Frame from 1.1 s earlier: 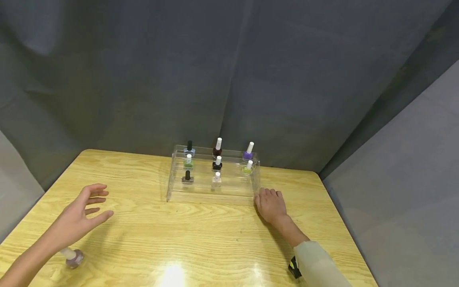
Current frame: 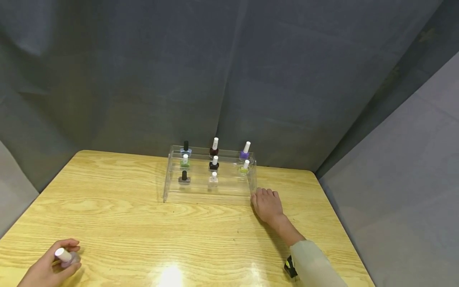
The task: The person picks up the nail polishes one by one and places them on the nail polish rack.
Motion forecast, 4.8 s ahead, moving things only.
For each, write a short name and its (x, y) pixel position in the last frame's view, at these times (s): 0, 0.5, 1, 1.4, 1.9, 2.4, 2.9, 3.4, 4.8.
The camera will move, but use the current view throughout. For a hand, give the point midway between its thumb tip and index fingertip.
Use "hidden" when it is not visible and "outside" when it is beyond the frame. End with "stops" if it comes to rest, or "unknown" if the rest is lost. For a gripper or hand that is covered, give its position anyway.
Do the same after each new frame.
lilac nail polish bottle with white cap: (67, 257) (67, 258) (68, 255) (70, 248) (87, 235) (116, 216) (134, 203) (156, 194) (237, 179)
left hand: (91, 249) (89, 254) (85, 251) (86, 243) (100, 230) (127, 212) (145, 199) (167, 191) (245, 177)

